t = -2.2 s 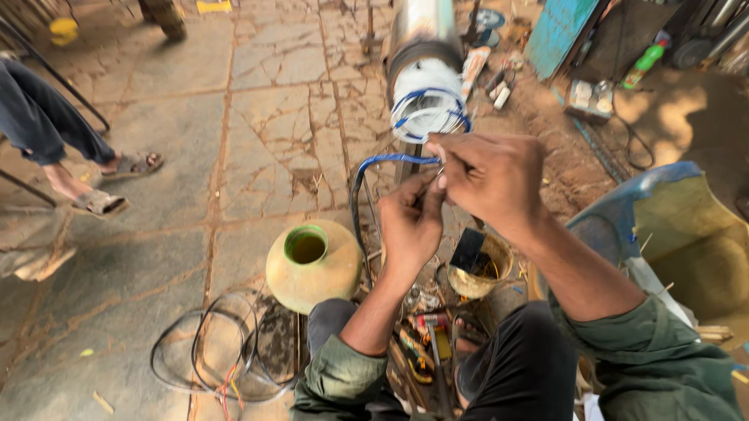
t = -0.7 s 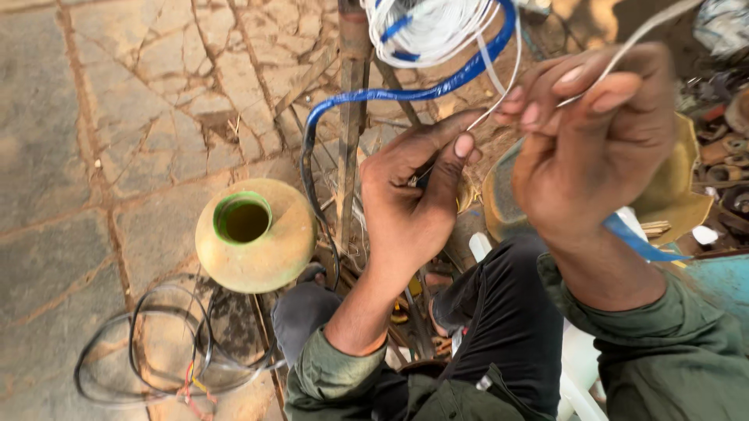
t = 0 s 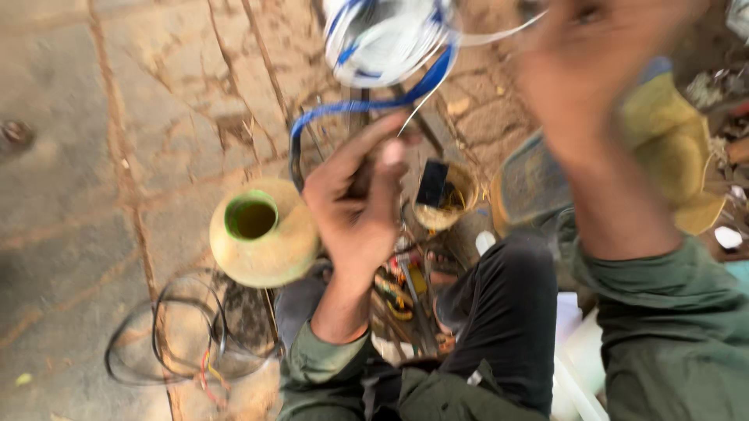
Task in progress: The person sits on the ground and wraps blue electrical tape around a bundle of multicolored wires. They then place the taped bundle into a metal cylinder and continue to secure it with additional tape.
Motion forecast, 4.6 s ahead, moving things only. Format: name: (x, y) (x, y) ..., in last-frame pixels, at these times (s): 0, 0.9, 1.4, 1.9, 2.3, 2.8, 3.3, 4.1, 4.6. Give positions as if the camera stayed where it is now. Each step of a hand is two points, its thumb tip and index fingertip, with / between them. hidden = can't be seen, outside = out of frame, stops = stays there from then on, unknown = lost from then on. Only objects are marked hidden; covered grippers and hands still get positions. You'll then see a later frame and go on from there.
white binding cord: (462, 42) (423, 72) (428, 84) (409, 120) (387, 180) (377, 165) (327, 198) (425, 149) (498, 137)
blue taped wire bundle: (392, 103) (420, 111) (440, 139) (346, 404) (346, 404) (346, 404) (346, 404) (463, 166) (679, 45)
left hand: (393, 148)/(388, 120) (371, 87)/(369, 111) (371, 91)/(371, 109) (397, 138)/(392, 140) (408, 198)/(387, 178) (376, 236)/(375, 216) (276, 259)/(287, 244) (379, 102)/(378, 35) (448, 72)/(473, 9)
right hand: outside outside (384, 28)/outside (429, 104)/(423, 86) (422, 133)/(404, 128) (409, 99)/(397, 93) (355, 128)/(362, 83) (404, 113)/(410, 90) (442, 104)/(469, 67)

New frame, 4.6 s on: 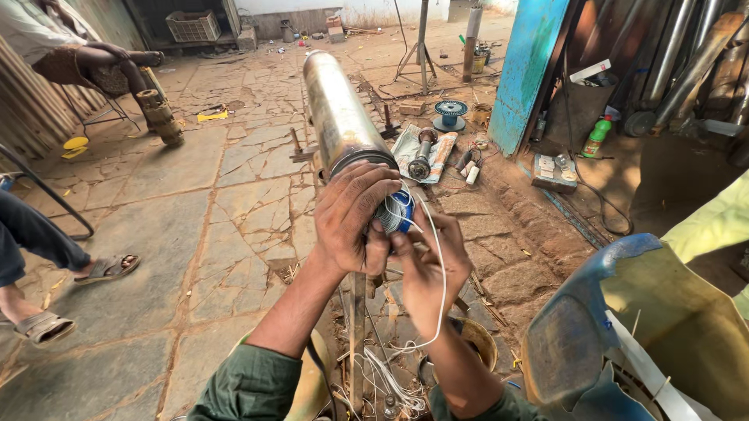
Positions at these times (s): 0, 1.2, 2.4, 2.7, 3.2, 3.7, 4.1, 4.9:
white binding cord: (442, 263) (450, 265) (436, 286) (411, 290) (396, 280) (392, 275) (394, 283) (413, 303)
blue taped wire bundle: (404, 220) (426, 239) (407, 261) (383, 270) (349, 290) (356, 289) (356, 290) (358, 296)
left hand: (380, 215)/(392, 178) (390, 189)/(400, 179) (384, 195)/(403, 179) (374, 199)/(394, 182) (372, 204)/(392, 186) (375, 200)/(389, 182) stops
right hand: (396, 235)/(414, 209) (402, 216)/(421, 195) (399, 220)/(403, 207) (404, 247)/(396, 220) (422, 200)/(418, 202) (411, 200)/(416, 199) (414, 195)/(418, 194) (409, 234)/(393, 236)

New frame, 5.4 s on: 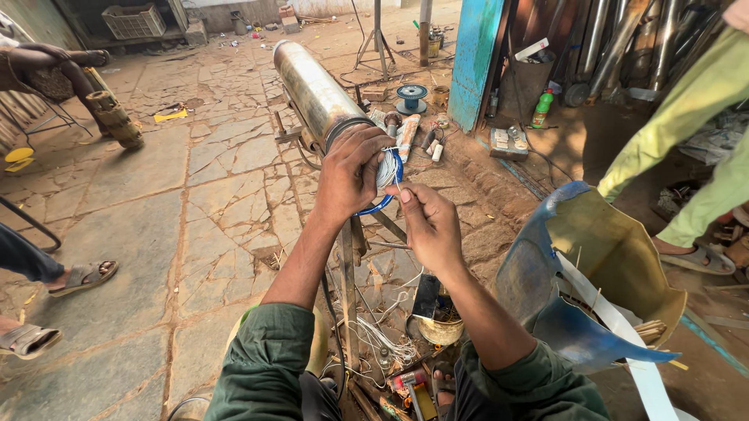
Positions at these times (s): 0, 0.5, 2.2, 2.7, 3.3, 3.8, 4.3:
white binding cord: (412, 234) (402, 224) (403, 214) (404, 218) (416, 241) (418, 211) (421, 206)
blue taped wire bundle: (384, 202) (391, 196) hidden hidden (399, 181) (401, 179) (401, 187)
right hand: (401, 194)/(387, 193) (401, 153)/(398, 145) (413, 179)/(424, 181) (418, 177)/(415, 172) (414, 172)/(419, 165) (407, 143)/(416, 147) (405, 139)/(404, 139)

